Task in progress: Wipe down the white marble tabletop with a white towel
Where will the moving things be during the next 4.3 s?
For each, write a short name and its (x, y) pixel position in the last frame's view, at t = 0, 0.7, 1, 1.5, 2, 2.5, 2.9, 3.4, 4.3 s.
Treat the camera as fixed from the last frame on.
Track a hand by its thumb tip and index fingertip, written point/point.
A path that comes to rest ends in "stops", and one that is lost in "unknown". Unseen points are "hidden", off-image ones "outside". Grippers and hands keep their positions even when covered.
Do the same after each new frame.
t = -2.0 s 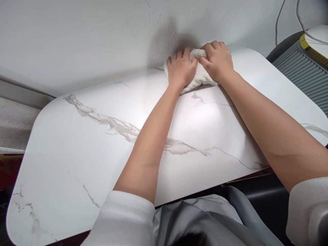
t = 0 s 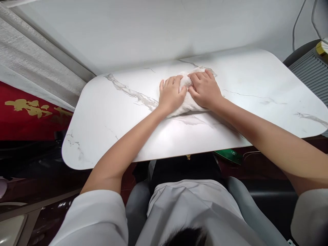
white towel: (187, 94) (180, 70) (181, 71) (186, 95) (197, 135) (181, 124) (169, 90) (165, 75) (170, 84)
left hand: (183, 85)/(186, 78) (178, 59)/(180, 54) (177, 61)/(179, 55) (181, 88)/(183, 80) (192, 128)/(190, 113) (173, 118)/(174, 105) (162, 84)/(167, 77) (161, 64)/(163, 62) (163, 79)/(165, 70)
right hand: (189, 85)/(184, 78) (178, 54)/(179, 59) (180, 56)/(180, 58) (190, 89)/(186, 79) (200, 129)/(198, 112) (180, 118)/(176, 105) (168, 81)/(168, 79) (164, 64)/(166, 65) (172, 78)/(168, 72)

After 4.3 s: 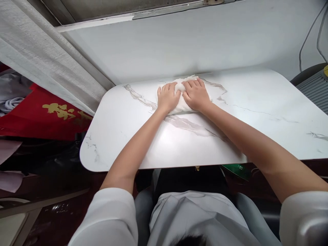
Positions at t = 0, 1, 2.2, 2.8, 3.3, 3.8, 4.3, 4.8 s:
white towel: (182, 96) (170, 113) (168, 85) (169, 102) (166, 133) (157, 114) (152, 91) (152, 86)
left hand: (177, 91)/(179, 84) (165, 108)/(168, 99) (164, 78)/(166, 74) (165, 96)/(167, 90) (160, 127)/(162, 117) (152, 108)/(155, 101) (147, 85)/(150, 81) (147, 80)/(149, 75)
right hand: (185, 91)/(181, 85) (171, 108)/(169, 100) (166, 73)/(168, 75) (172, 97)/(170, 91) (167, 130)/(165, 117) (158, 110)/(157, 103) (154, 85)/(153, 81) (152, 78)/(153, 76)

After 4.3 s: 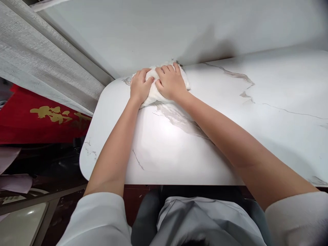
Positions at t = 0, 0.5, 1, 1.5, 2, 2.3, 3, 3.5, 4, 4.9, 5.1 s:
white towel: (157, 85) (156, 79) (148, 80) (134, 100) (119, 146) (111, 157) (134, 121) (148, 94) (150, 83) (156, 117) (159, 140)
left hand: (151, 79)/(154, 72) (150, 71)/(152, 65) (142, 75)/(144, 66) (127, 94)/(128, 85) (106, 139)/(109, 124) (98, 153)/(101, 136) (126, 114)/(128, 105) (141, 88)/(142, 82) (143, 77)/(143, 71) (145, 112)/(146, 102) (149, 133)/(150, 121)
right hand: (158, 78)/(157, 73) (156, 69)/(158, 66) (146, 73)/(149, 68) (132, 97)/(133, 87) (109, 147)/(112, 128) (100, 164)/(103, 142) (132, 119)/(131, 107) (148, 90)/(146, 83) (150, 78)/(148, 72) (155, 116)/(151, 103) (159, 141)/(155, 123)

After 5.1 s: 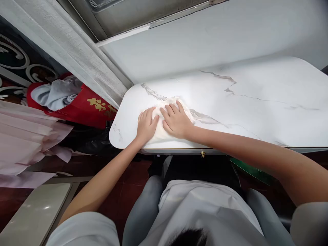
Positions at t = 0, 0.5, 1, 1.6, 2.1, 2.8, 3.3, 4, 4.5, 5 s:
white towel: (163, 122) (168, 127) (174, 97) (177, 82) (178, 82) (188, 106) (203, 132) (204, 90) (202, 80) (201, 80)
left hand: (156, 116)/(157, 109) (161, 121)/(163, 113) (167, 92)/(170, 88) (172, 77)/(174, 74) (173, 78)/(175, 74) (182, 101)/(183, 94) (199, 131)/(198, 117) (199, 87)/(201, 81) (200, 70)/(200, 69) (199, 72)/(199, 67)
right hand: (163, 120)/(161, 109) (166, 122)/(165, 118) (173, 90)/(171, 89) (178, 73)/(176, 74) (179, 75)/(177, 75) (188, 99)/(185, 96) (206, 125)/(199, 118) (204, 85)/(200, 82) (200, 71)/(200, 71) (203, 72)/(199, 70)

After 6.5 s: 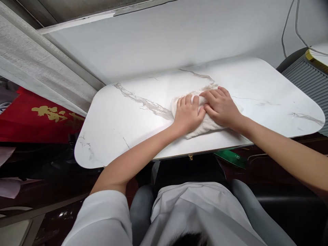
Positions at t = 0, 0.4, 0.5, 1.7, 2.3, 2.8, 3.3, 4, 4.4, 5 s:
white towel: (203, 113) (200, 91) (200, 86) (198, 81) (213, 114) (225, 130) (220, 95) (217, 76) (216, 77) (226, 103)
left hand: (201, 108)/(200, 100) (199, 86)/(197, 80) (198, 80)/(197, 75) (200, 74)/(197, 68) (213, 110)/(207, 98) (230, 127)/(221, 111) (222, 89)/(217, 80) (223, 67)/(217, 61) (222, 66)/(215, 64) (228, 97)/(221, 88)
right hand: (206, 105)/(198, 98) (200, 82)/(196, 80) (199, 79)/(196, 76) (200, 74)/(197, 70) (217, 107)/(206, 98) (233, 124)/(219, 112) (223, 87)/(218, 82) (218, 65)/(212, 63) (218, 65)/(216, 64) (233, 94)/(226, 87)

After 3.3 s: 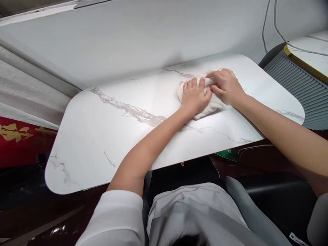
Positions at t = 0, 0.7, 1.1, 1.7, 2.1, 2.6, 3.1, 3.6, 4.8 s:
white towel: (207, 96) (202, 75) (201, 76) (213, 103) (232, 123) (238, 112) (224, 89) (216, 77) (209, 69)
left hand: (208, 90)/(203, 80) (207, 65)/(201, 59) (206, 64)/(200, 62) (214, 98)/(207, 88) (237, 120)/(225, 106) (235, 106)/(232, 95) (221, 83)/(220, 76) (214, 72)/(213, 65) (207, 61)/(206, 56)
right hand: (209, 87)/(204, 82) (202, 64)/(196, 61) (202, 63)/(201, 62) (219, 94)/(212, 87) (242, 117)/(232, 106) (244, 102)/(235, 94) (230, 81)/(225, 76) (221, 70)/(216, 65) (214, 60)/(210, 56)

